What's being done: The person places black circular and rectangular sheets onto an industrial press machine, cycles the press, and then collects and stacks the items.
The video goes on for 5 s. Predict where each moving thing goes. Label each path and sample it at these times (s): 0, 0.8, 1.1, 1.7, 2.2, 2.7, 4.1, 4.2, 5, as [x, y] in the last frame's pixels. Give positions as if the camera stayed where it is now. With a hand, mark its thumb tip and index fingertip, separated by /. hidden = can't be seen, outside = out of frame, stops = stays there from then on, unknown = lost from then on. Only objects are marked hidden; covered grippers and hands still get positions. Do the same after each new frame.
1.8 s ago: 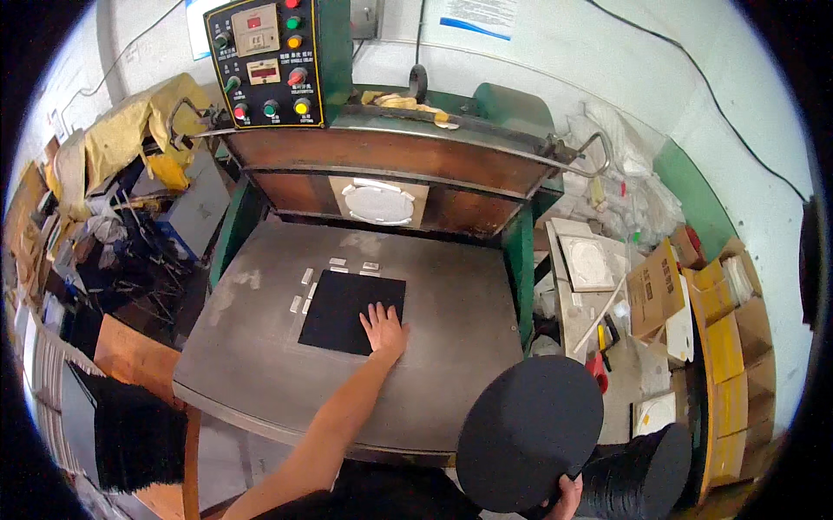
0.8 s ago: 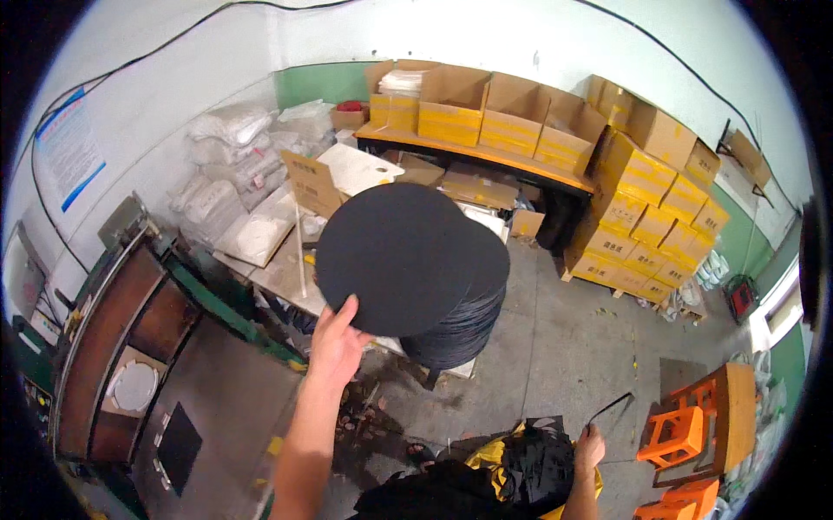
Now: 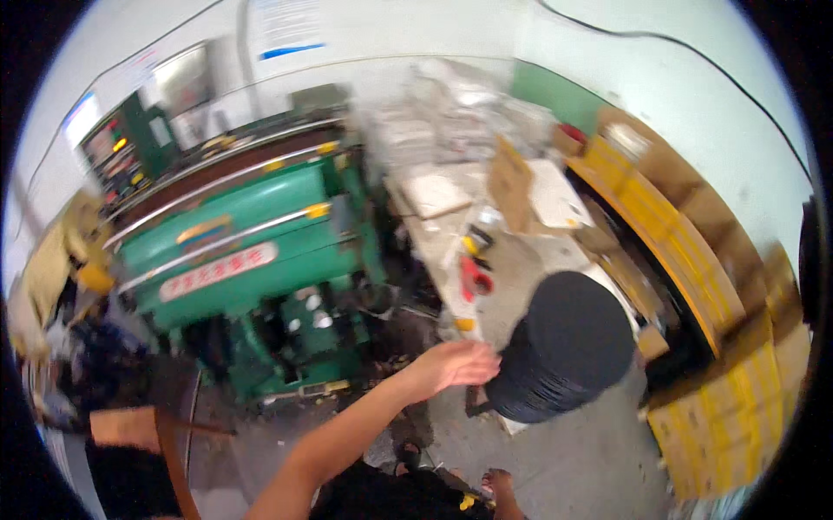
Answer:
black sheet with circular cut: [232, 301] [232, 301] [232, 301] [232, 301] [233, 307] [298, 246] [392, 351] [428, 339] [584, 324]
black sheet with circular cut: hidden hidden hidden [103, 485] [234, 417] [241, 309] [228, 301] [228, 301] hidden
black offcut frame: hidden hidden hidden hidden hidden hidden [448, 458] [469, 461] hidden
right hand: [490, 470]/[487, 474] [353, 431]/[358, 433] [346, 440]/[353, 441] [251, 320]/[253, 323] [264, 298]/[267, 301] [351, 264]/[354, 256] [477, 472]/[475, 467] [501, 490]/[500, 484] [457, 518]/outside

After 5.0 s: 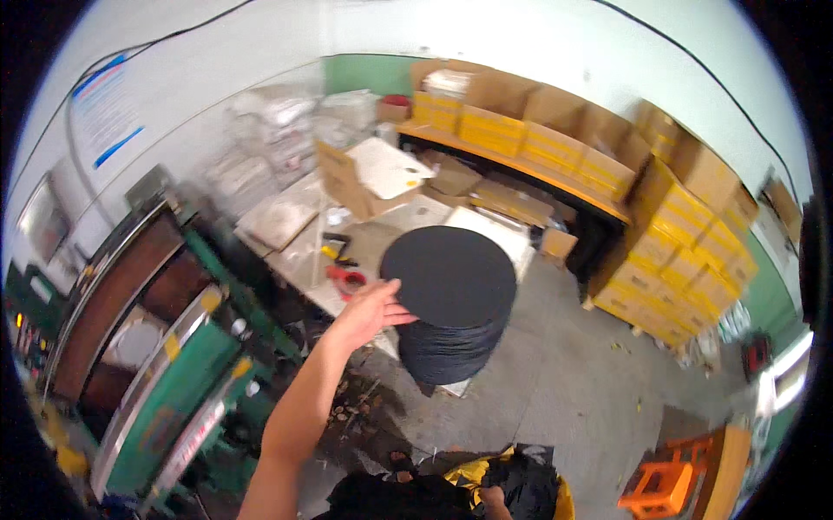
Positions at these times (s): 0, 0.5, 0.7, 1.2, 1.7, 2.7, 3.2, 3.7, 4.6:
black sheet with circular cut: hidden hidden hidden hidden hidden [167, 407] [260, 392] [251, 393] [255, 365]
black sheet with circular cut: hidden hidden hidden hidden hidden [218, 482] [190, 416] [181, 415] [159, 411]
left hand: [398, 284]/[408, 285] outside unknown
right hand: [485, 489]/[487, 494] [420, 425]/[423, 424] [382, 435]/[386, 429] [340, 466]/[344, 461] [301, 472]/[304, 466] [188, 386]/[190, 386] [309, 367]/[308, 361] [312, 392]/[316, 371] [493, 461]/[491, 458]

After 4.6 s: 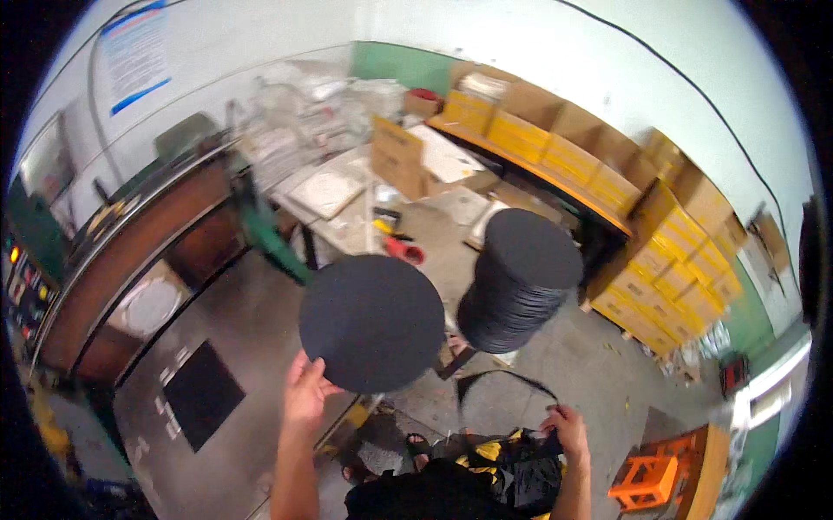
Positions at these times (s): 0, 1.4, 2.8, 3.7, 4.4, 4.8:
black sheet with circular cut: [372, 322] hidden hidden hidden hidden [541, 251]
black sheet with circular cut: [203, 394] hidden hidden [185, 398] [327, 336] [352, 366]
black sheet with circular cut: hidden hidden hidden [276, 502] [199, 386] [192, 395]
left hand: [322, 364]/[324, 352] outside unknown
right hand: [554, 412]/[549, 411] [446, 398]/[448, 400] [385, 450]/[389, 451] [213, 367]/[216, 369] [392, 325]/[384, 316] [424, 365]/[419, 349]

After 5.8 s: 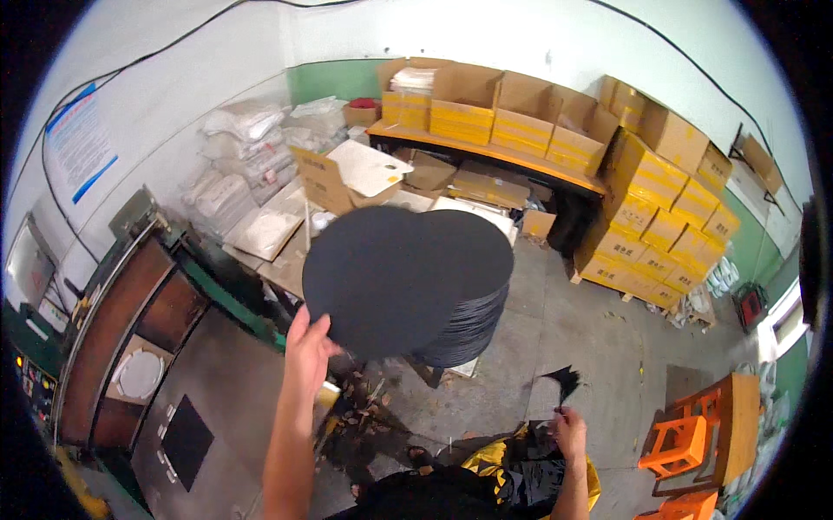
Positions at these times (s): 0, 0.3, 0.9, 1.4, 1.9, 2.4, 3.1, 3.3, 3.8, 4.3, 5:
black sheet with circular cut: [381, 281] [448, 256] stops
black sheet with circular cut: [186, 442] hidden hidden hidden hidden hidden [192, 449] [169, 428] [252, 380] [300, 415] [323, 363]
black sheet with circular cut: hidden hidden hidden hidden hidden hidden outside [224, 491] [189, 443] [185, 449] [176, 439]
black offcut frame: [553, 396] [614, 428] hidden hidden hidden hidden hidden hidden hidden hidden hidden
left hand: [325, 320]/[326, 297] [390, 271]/[395, 264] [367, 378]/[372, 367] unknown
right hand: [557, 416]/[554, 412] [584, 440]/[591, 436] [468, 449]/[468, 448] [389, 449]/[393, 447] [361, 479]/[365, 476] [313, 496]/[312, 489] [204, 422]/[207, 422] [188, 405]/[188, 402] [291, 360]/[286, 352] [349, 417]/[351, 393] [524, 420]/[522, 416]

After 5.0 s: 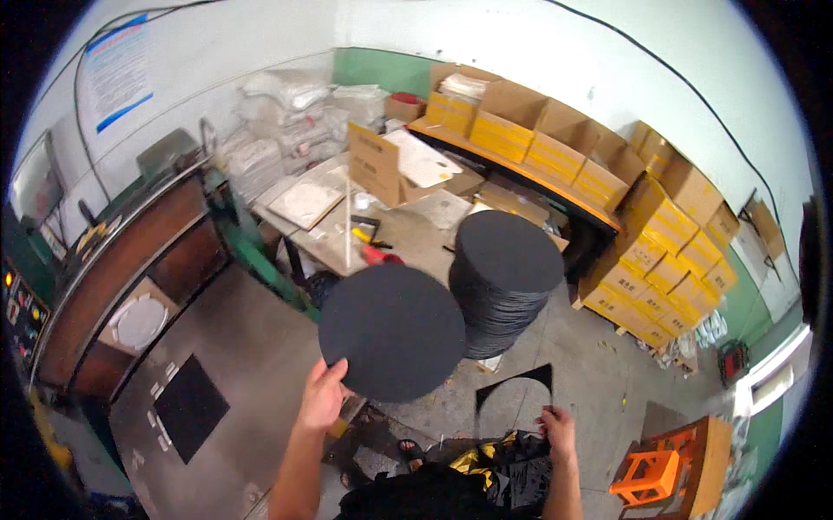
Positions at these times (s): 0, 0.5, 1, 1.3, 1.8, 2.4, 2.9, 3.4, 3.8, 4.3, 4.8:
black sheet with circular cut: [392, 333] [511, 248] stops
black sheet with circular cut: [190, 407] [190, 407] [190, 407] [190, 407] [190, 407] [190, 407] [190, 407] [189, 411] [174, 347] [299, 345] [335, 403]
black sheet with circular cut: hidden hidden hidden hidden hidden hidden outside [256, 516] [193, 430] [175, 407] [181, 402]
black offcut frame: [513, 413] [573, 451] hidden hidden hidden hidden hidden hidden hidden hidden hidden
left hand: [347, 362]/[351, 347] [488, 252]/[489, 252] [402, 318]/[405, 313] outside unknown
right hand: [544, 413]/[541, 410] [553, 466]/[564, 462] [484, 435]/[482, 433] [439, 424]/[439, 425] [373, 453]/[375, 453] [379, 467]/[381, 461] [208, 373]/[209, 367] [206, 386]/[210, 385] [222, 337]/[215, 332] [369, 355]/[363, 336] [413, 416]/[410, 402]

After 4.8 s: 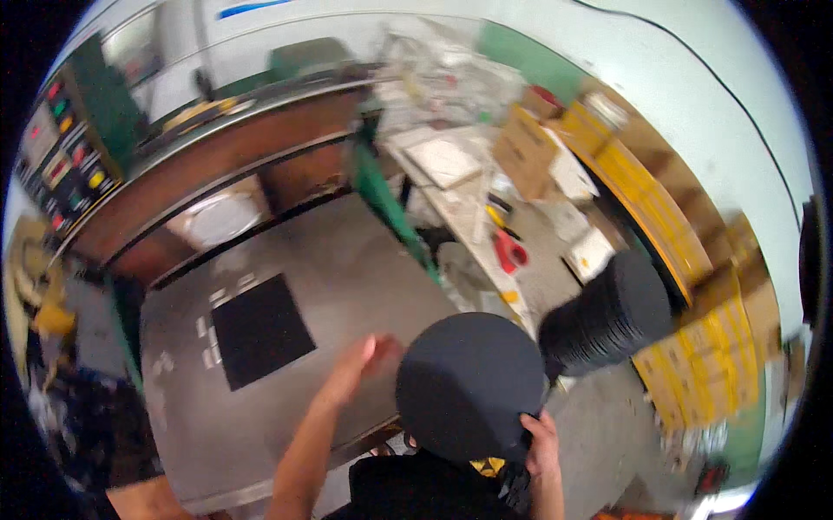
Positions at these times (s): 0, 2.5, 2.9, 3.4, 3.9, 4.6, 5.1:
black sheet with circular cut: [471, 386] hidden hidden [634, 291] stops
black sheet with circular cut: [262, 330] hidden hidden hidden [262, 318] [376, 276] [428, 329]
black square sheet: hidden hidden hidden outside [308, 494] [252, 336] [251, 336]
right hand: [526, 415]/[522, 400] [417, 424]/[428, 424] [443, 425]/[450, 428] [353, 408]/[340, 399] [295, 304]/[298, 303] [435, 276]/[425, 264] [483, 352]/[477, 332]

